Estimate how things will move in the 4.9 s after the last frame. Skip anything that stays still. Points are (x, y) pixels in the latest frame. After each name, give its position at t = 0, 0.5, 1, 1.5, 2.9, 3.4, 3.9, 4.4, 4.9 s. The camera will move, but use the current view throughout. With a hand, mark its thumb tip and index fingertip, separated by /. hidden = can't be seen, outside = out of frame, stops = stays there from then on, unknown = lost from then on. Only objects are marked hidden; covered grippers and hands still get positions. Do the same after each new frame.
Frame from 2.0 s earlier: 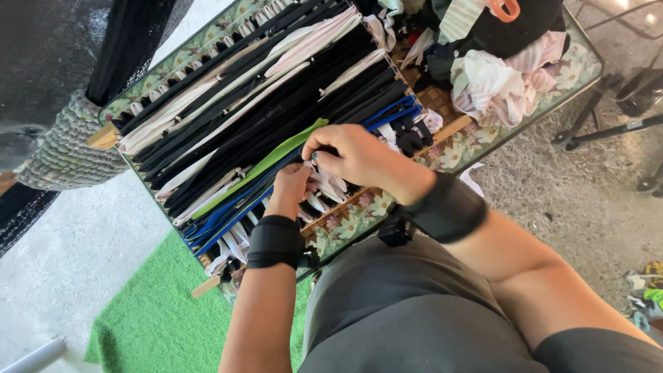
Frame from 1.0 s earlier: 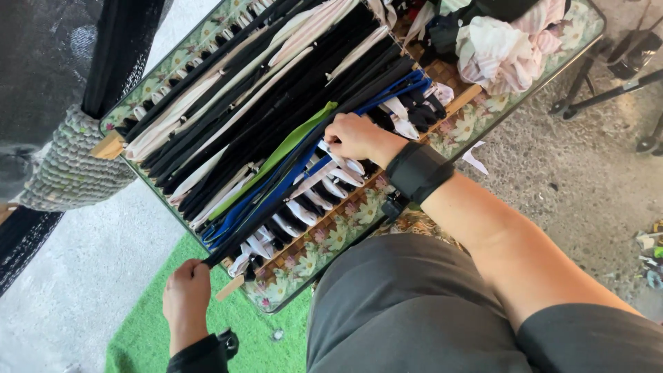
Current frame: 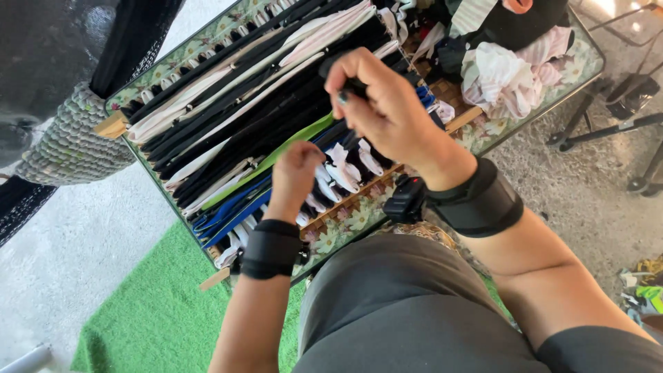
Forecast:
black fabric strip: (347, 85) (403, 82) (352, 130) (398, 105) (316, 174) (258, 215) (257, 217) (289, 115) (408, 95)
left hand: (311, 152)/(315, 151) (331, 165)/(309, 157) (328, 180)/(317, 177) (333, 168)/(319, 166) (324, 184)/(317, 170) (215, 244)/(218, 239) (198, 249)/(203, 244) (276, 156)/(277, 144) (326, 168)/(320, 165)
right hand: (348, 102)/(333, 87) (399, 93)/(394, 76) (357, 132)/(349, 125) (394, 112)/(388, 101) (321, 175)/(321, 177) (325, 163)/(331, 158) (340, 165)/(342, 164) (293, 148)/(279, 114) (403, 97)/(395, 91)

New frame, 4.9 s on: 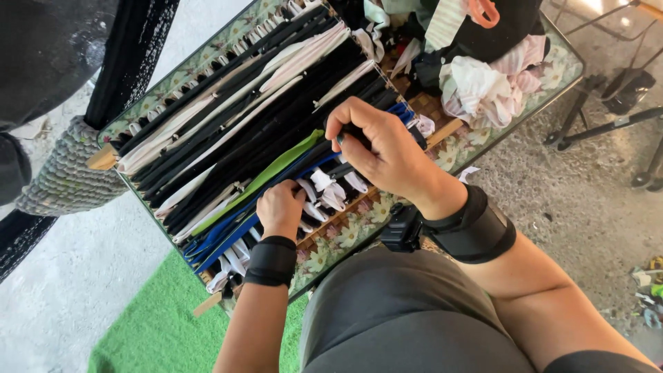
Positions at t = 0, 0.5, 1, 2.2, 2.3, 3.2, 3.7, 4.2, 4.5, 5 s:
black fabric strip: (350, 135) (317, 162) (289, 191) (239, 238) (230, 240) (317, 135) (282, 183) (281, 193) (270, 212) (242, 236)
left hand: (302, 188)/(297, 186) (302, 187)/(297, 187) (291, 200)/(294, 195) (176, 277)/(184, 277) (170, 278)/(181, 275) (297, 188)/(288, 184) (289, 199)/(286, 201) (284, 204)/(275, 191) (247, 228)/(247, 218) (191, 270)/(193, 266)
right hand: (346, 137)/(336, 133) (322, 162)/(311, 153) (296, 188)/(294, 184) (302, 188)/(305, 185) (295, 186)/(296, 179) (309, 149)/(306, 139) (288, 184)/(283, 178) (288, 200)/(285, 197) (288, 193)/(293, 184) (297, 188)/(300, 188)

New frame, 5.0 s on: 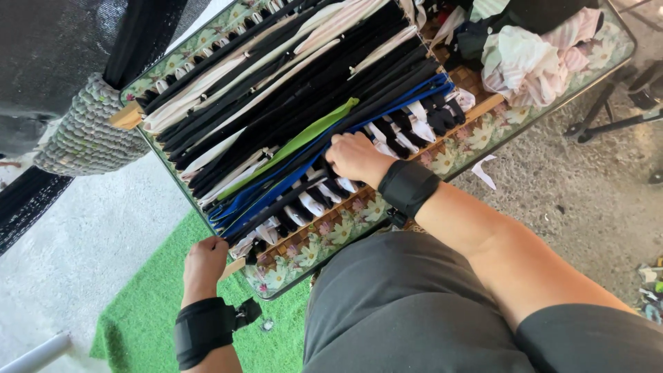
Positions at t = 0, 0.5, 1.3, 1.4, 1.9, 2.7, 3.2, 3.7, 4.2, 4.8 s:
black fabric strip: (271, 210) (256, 163) (353, 117) (326, 139) (301, 173) (266, 209) (262, 215) (277, 120) (337, 112) (300, 169)
left hand: (221, 241)/(221, 238) (243, 165)/(250, 157) (315, 163)/(308, 166) (315, 171)/(308, 170) (312, 184)/(310, 175) (218, 243)/(216, 239) (203, 253)/(208, 248) (269, 159)/(274, 153) (312, 167)/(299, 167) (300, 175)/(300, 175)
right hand: (334, 163)/(336, 163) (255, 182)/(238, 145) (352, 125)/(343, 112) (331, 145)/(324, 128) (308, 170)/(306, 168) (309, 162)/(311, 157) (316, 166)/(318, 164) (278, 142)/(266, 120) (330, 120)/(328, 106) (307, 163)/(302, 158)

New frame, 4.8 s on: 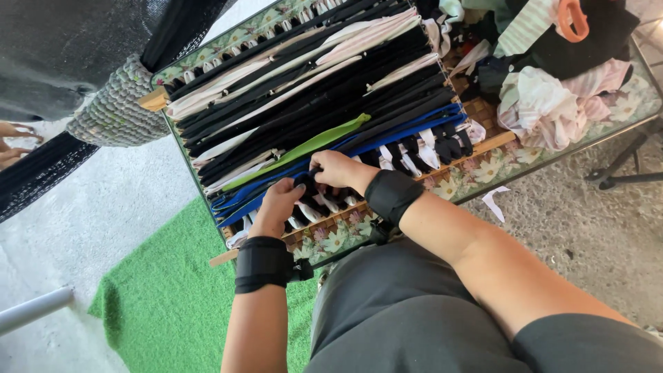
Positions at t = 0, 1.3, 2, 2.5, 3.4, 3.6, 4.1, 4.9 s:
black fabric strip: (306, 179) (266, 210) (306, 137) (322, 150) (291, 183) (290, 181) (287, 180) (292, 178)
left hand: (305, 185)/(305, 185) (219, 235)/(221, 230) (296, 176)/(302, 172) (316, 174)/(303, 177) (295, 190)/(291, 182) (295, 185)/(290, 177) (295, 186)/(290, 174) (297, 179)/(299, 171)
right hand: (313, 175)/(309, 170) (318, 178)/(320, 178) (302, 144)/(298, 137) (319, 154)/(313, 150) (292, 183)/(296, 183) (294, 178)/(294, 173) (295, 175)/(298, 167) (297, 170)/(301, 168)

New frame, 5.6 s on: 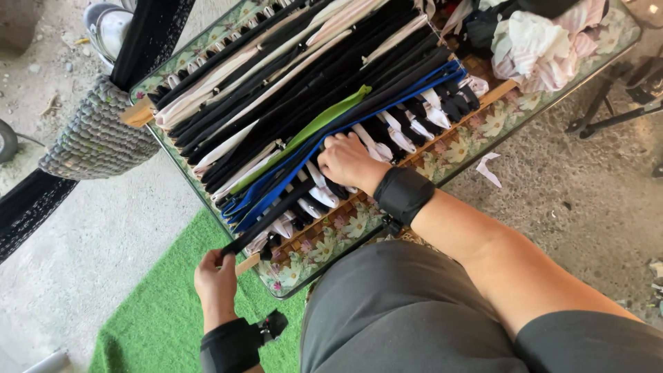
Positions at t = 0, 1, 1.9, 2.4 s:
black fabric strip: (267, 220) (308, 152) (303, 181) (286, 188)
left hand: (228, 252)/(224, 251) (301, 183)/(303, 178) (305, 189)/(305, 186) (269, 204)/(267, 191)
right hand: (323, 168)/(326, 167) (304, 160)/(292, 152) (313, 180)/(308, 177) (306, 172)/(310, 166)

